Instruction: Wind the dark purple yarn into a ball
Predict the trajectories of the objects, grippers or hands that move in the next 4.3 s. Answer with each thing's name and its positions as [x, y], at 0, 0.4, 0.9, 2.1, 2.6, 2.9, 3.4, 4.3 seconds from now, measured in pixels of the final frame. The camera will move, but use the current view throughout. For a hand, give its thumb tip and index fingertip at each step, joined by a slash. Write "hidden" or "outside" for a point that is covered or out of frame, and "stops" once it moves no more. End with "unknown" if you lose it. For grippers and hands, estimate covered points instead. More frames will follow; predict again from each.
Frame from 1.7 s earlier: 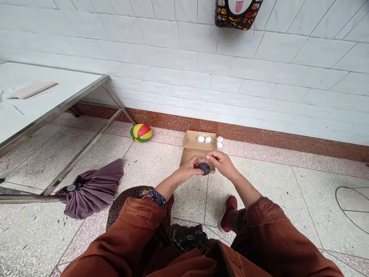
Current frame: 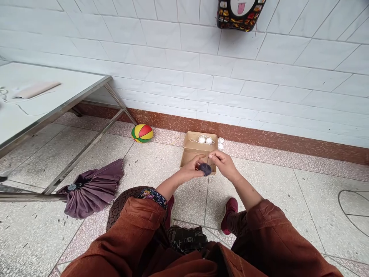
large dark purple yarn ball: [205, 169] [197, 157] [206, 171] [195, 155] [207, 171] [198, 159] [205, 171] [198, 162]
left hand: [205, 175]/[208, 157] [198, 159]/[200, 153] [206, 176]/[209, 154] [195, 157]/[196, 151] [205, 177]/[209, 153] [200, 163]/[202, 154] [203, 176]/[207, 153] [198, 168]/[202, 157]
right hand: [209, 156]/[208, 159] [202, 167]/[201, 170] [208, 157]/[207, 161] [202, 168]/[202, 172] [208, 157]/[208, 162] [203, 169]/[201, 171] [204, 158]/[204, 163] [204, 163]/[203, 166]

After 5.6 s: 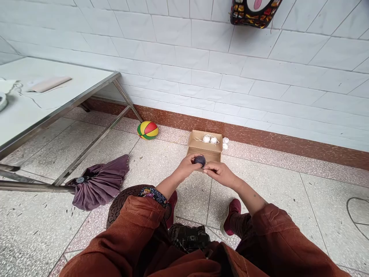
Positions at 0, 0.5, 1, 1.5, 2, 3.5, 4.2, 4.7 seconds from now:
large dark purple yarn ball: [199, 161] [201, 159] [205, 171] [198, 158] [205, 170] [214, 150] [229, 153] [217, 144]
left hand: [204, 166]/[203, 158] [201, 162]/[203, 155] [206, 176]/[210, 154] [197, 160]/[197, 156] [205, 175]/[209, 156] [214, 153]/[218, 133] [228, 158]/[233, 136] [218, 148]/[217, 131]
right hand: [204, 171]/[204, 174] [209, 164]/[208, 167] [207, 160]/[207, 163] [208, 165]/[206, 168] [206, 159]/[205, 162] [219, 134]/[219, 139] [237, 138]/[235, 143] [221, 152]/[219, 156]

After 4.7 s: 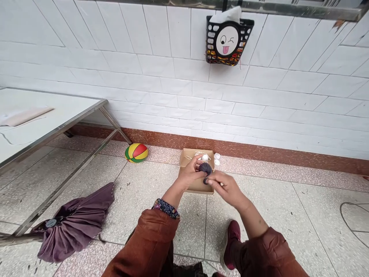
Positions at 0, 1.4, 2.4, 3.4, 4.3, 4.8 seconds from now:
right hand: [209, 181]/[207, 184] [211, 169]/[209, 173] [207, 176]/[206, 178] [202, 184]/[202, 189] [206, 180]/[205, 185] [207, 177]/[205, 179]

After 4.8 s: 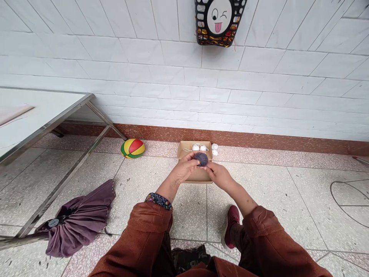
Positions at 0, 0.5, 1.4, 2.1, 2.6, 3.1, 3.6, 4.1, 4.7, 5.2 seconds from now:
large dark purple yarn ball: [201, 159] [206, 175] [207, 177] [201, 163] [210, 173] [209, 172] [199, 165] [203, 166] [205, 176] [198, 160]
left hand: [201, 162]/[204, 153] [206, 179]/[211, 159] [205, 182]/[208, 158] [206, 169]/[202, 161] [211, 176]/[214, 171] [209, 175]/[211, 160] [204, 171]/[204, 163] [204, 168]/[205, 158] [208, 182]/[212, 169] [198, 162]/[200, 158]
right hand: [205, 168]/[203, 170] [213, 158]/[212, 163] [207, 165]/[206, 169] [205, 169]/[204, 173] [210, 164]/[209, 167] [209, 163]/[210, 167] [206, 172]/[206, 175] [208, 166]/[206, 169] [210, 163]/[209, 167] [205, 167]/[205, 171]

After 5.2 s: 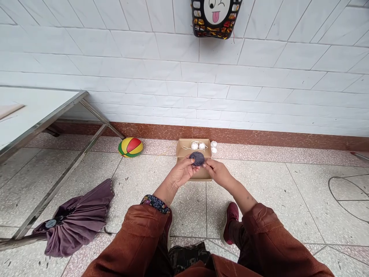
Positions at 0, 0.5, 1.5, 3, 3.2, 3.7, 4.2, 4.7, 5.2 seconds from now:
large dark purple yarn ball: [197, 158] [200, 165] [193, 157] [202, 166] [199, 162] [204, 171] [197, 160] [207, 174] [196, 160]
left hand: [196, 160]/[198, 156] [205, 170]/[205, 161] [197, 160]/[196, 154] [202, 166]/[205, 160] [199, 163]/[202, 159] [206, 176]/[207, 160] [199, 161]/[199, 155] [208, 176]/[209, 158] [198, 164]/[199, 156]
right hand: [204, 166]/[203, 169] [206, 165]/[205, 169] [202, 171]/[202, 175] [208, 163]/[205, 164] [206, 166]/[203, 167] [208, 163]/[206, 166] [202, 170]/[200, 170] [210, 159]/[210, 163] [201, 171]/[200, 173]

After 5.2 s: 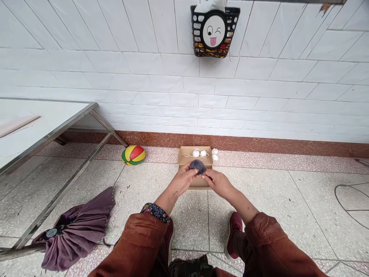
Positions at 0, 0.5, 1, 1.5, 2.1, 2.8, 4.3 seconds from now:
large dark purple yarn ball: [198, 167] [208, 182] [193, 165] [206, 198] [197, 226] [196, 223] [190, 234]
left hand: [199, 170]/[200, 163] [207, 186]/[209, 165] [198, 170]/[197, 159] [206, 204]/[209, 185] [198, 235]/[200, 203] [198, 233]/[199, 206] [194, 246]/[195, 219]
right hand: [203, 178]/[201, 179] [207, 167]/[206, 171] [201, 185]/[201, 188] [210, 188]/[208, 191] [200, 213]/[199, 215] [198, 220]/[195, 221] [199, 218]/[198, 223]

